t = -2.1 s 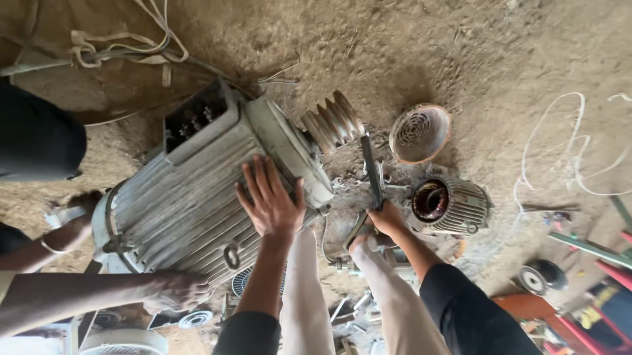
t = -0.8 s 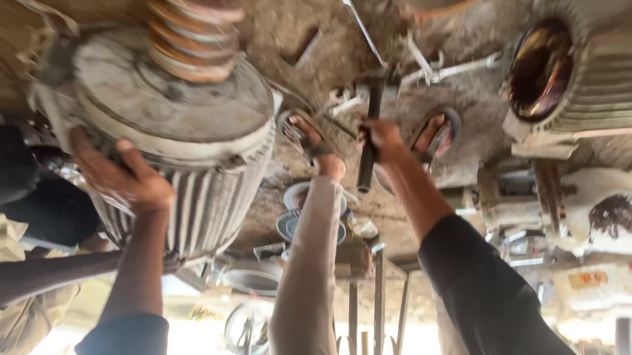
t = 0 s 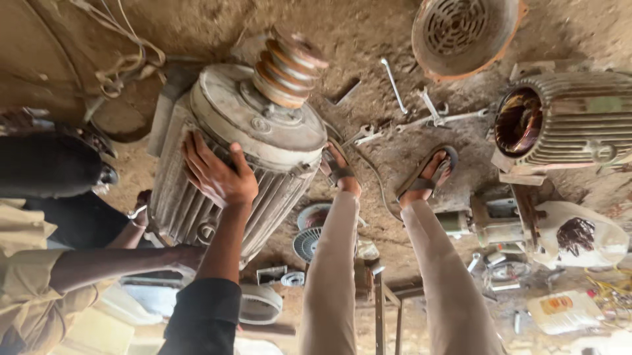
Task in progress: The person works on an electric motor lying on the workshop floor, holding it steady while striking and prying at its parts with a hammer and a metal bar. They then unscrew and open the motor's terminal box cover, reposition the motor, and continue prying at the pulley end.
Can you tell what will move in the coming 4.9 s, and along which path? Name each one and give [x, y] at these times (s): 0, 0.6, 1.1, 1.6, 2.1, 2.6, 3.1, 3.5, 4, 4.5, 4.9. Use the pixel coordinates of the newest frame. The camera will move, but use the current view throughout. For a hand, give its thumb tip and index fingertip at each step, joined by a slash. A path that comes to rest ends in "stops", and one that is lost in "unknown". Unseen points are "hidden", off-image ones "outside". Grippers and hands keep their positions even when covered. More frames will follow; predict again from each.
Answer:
hammer with dark metal pipe handle: [452, 112] [522, 64] [523, 98] [525, 131] [463, 100] [329, 113] [375, 111] [423, 109] [439, 180] [370, 163] [414, 150]
left hand: [237, 142]/[196, 128] [229, 143]/[199, 128] [228, 147]/[197, 132] [233, 151]/[200, 134] [232, 148]/[197, 131] [225, 149]/[191, 133] [233, 148]/[198, 132] [234, 149]/[200, 132] [236, 145]/[202, 126] [270, 125]/[203, 122] [270, 130]/[208, 123]
right hand: [427, 144]/[430, 145] [476, 98]/[479, 102] [437, 161]/[433, 160] [389, 168]/[392, 166] [431, 156]/[440, 157] [343, 158]/[344, 148] [386, 171]/[390, 163] [406, 148]/[411, 149] [426, 209]/[423, 206] [387, 202]/[395, 200] [497, 174]/[509, 176]

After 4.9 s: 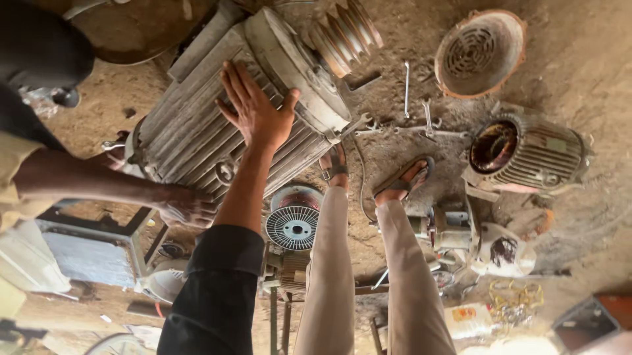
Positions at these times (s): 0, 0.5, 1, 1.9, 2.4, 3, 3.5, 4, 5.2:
hammer with dark metal pipe handle: [428, 144] [479, 138] [352, 60] [309, 43] [441, 127] [391, 155] [367, 174] stops
L-shaped hex key: [364, 83] [364, 83] [364, 83] [364, 83] [364, 83] [364, 83] [349, 88] [358, 131] [352, 130]
left hand: [300, 89]/[235, 62] [303, 93]/[240, 65] [302, 131]/[229, 69] [301, 142]/[232, 74] [284, 146]/[208, 78] [252, 155]/[194, 76] [263, 156]/[209, 75] [279, 147]/[205, 72] [291, 143]/[217, 73]
right hand: [492, 177]/[500, 180] [446, 182]/[445, 170] [390, 106]/[401, 103] [354, 111]/[362, 111] [415, 157]/[421, 162] [380, 139]/[388, 143] [359, 96]/[349, 81] [365, 140]/[364, 132] [362, 131]/[370, 151]

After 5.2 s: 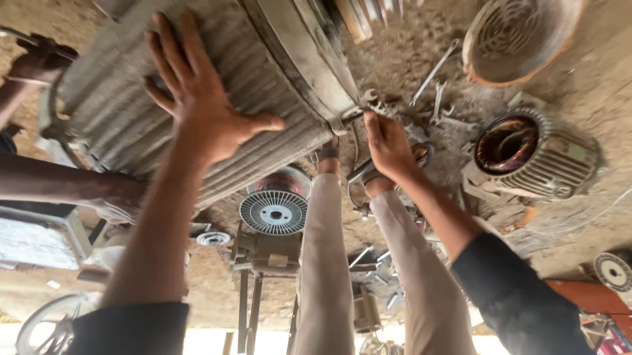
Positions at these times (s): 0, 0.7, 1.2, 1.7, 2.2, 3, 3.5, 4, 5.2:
L-shaped hex key: [359, 114] [374, 107] [359, 113] [358, 118] [348, 116] [362, 117] [378, 111] [356, 112] [355, 116]
left hand: [282, 126]/[181, 15] [280, 128]/[184, 22] [261, 133]/[162, 15] [245, 139]/[163, 20] [252, 137]/[166, 14] [289, 131]/[198, 20] [298, 129]/[213, 20] [256, 131]/[165, 19] [256, 132]/[166, 12]
right hand: [368, 114]/[373, 139] [380, 122]/[383, 141] [365, 113]/[372, 131] [365, 118]/[361, 129] [357, 121]/[347, 131] [369, 118]/[373, 140] [390, 113]/[393, 133] [362, 113]/[365, 128] [353, 121]/[353, 134]

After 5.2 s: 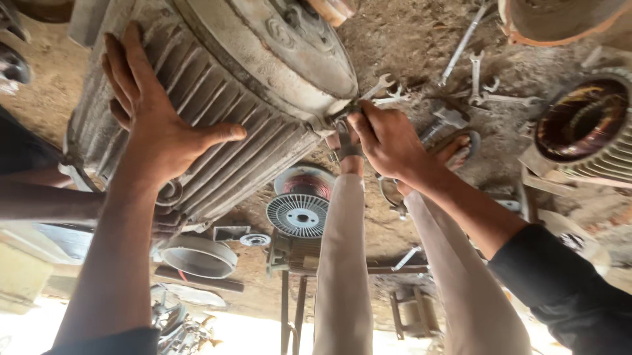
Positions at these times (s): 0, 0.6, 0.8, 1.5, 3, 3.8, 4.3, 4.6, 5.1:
hammer with dark metal pipe handle: [433, 129] [433, 129] [433, 129] [433, 129] [433, 129] [433, 129] [433, 129] [406, 153] [421, 159]
L-shaped hex key: [350, 109] [378, 108] [392, 105] [358, 111] [371, 100] [368, 105] [355, 136] [356, 140] [348, 134]
left hand: [242, 139]/[127, 28] [280, 135]/[175, 36] [286, 129]/[171, 25] [257, 138]/[141, 32] [274, 119]/[175, 31] [272, 132]/[167, 22] [324, 139]/[341, 127] [335, 146]/[347, 127] [314, 135]/[341, 122]
right hand: [355, 114]/[360, 129] [389, 108]/[393, 126] [404, 104]/[413, 128] [370, 109]/[374, 131] [377, 91]/[384, 108] [391, 91]/[379, 112] [418, 110]/[452, 92] [415, 122]/[442, 100] [451, 154]/[460, 142]

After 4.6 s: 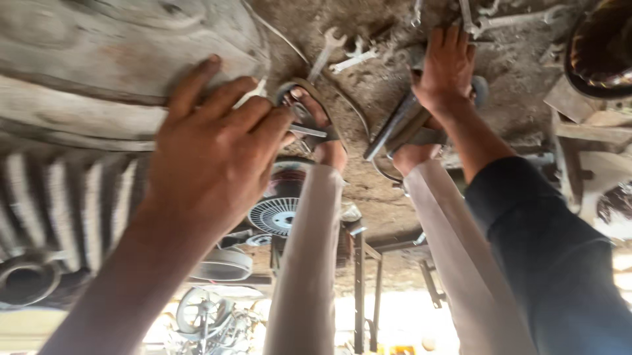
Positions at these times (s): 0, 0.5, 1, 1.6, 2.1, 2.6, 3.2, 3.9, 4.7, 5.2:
hammer with dark metal pipe handle: [397, 118] [414, 124] [414, 139] [407, 145] [390, 133] [375, 141] [392, 153] [448, 190] [482, 227] [484, 243]
L-shaped hex key: [304, 129] [291, 123] [295, 114] [293, 108] [283, 98] [257, 86] [276, 71] [367, 62] [401, 74] [404, 78]
left hand: [279, 144]/[285, 114] [242, 136]/[275, 109] [256, 122]/[276, 99] [262, 117]/[277, 93] [262, 115]/[270, 82] [213, 109]/[234, 96] [176, 126]/[152, 31] outside [9, 68]/outside [14, 71]/outside
right hand: [406, 73]/[436, 35] [457, 105]/[468, 87] [465, 167]/[479, 162] [463, 167]/[477, 161] [463, 143]/[472, 133] [441, 152]/[439, 147] [466, 174]/[466, 168] [554, 234]/[543, 233] [621, 299]/[607, 305] outside/[590, 317]

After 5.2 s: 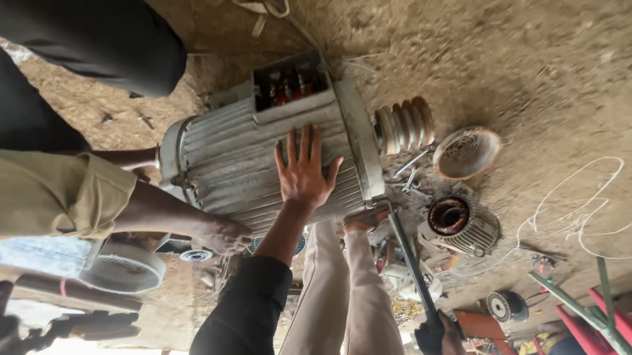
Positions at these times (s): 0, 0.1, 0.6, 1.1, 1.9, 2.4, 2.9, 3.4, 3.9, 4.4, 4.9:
hammer with dark metal pipe handle: [414, 271] [414, 271] [409, 263] [433, 302] [418, 249] [387, 191] [370, 180] stops
L-shaped hex key: [386, 201] [387, 200] [373, 191] [367, 209] [374, 207] [357, 216] [352, 213] [359, 218] [353, 213] hidden hidden
left hand: [339, 159]/[314, 126] [339, 157]/[314, 125] [342, 157]/[328, 128] [362, 212]/[361, 202] [371, 207]/[363, 204] [365, 214]/[358, 211] [357, 208]/[352, 207] [368, 206]/[363, 206] [358, 208]/[358, 203] unknown
right hand: [440, 305]/[428, 308] [441, 300]/[430, 302] [431, 294]/[427, 293] [440, 326]/[438, 328] [412, 267]/[413, 266] [384, 208]/[382, 207] [356, 208]/[356, 203] [355, 209]/[351, 204] [369, 211]/[366, 202] [360, 214]/[353, 209] [360, 220]/[353, 215]

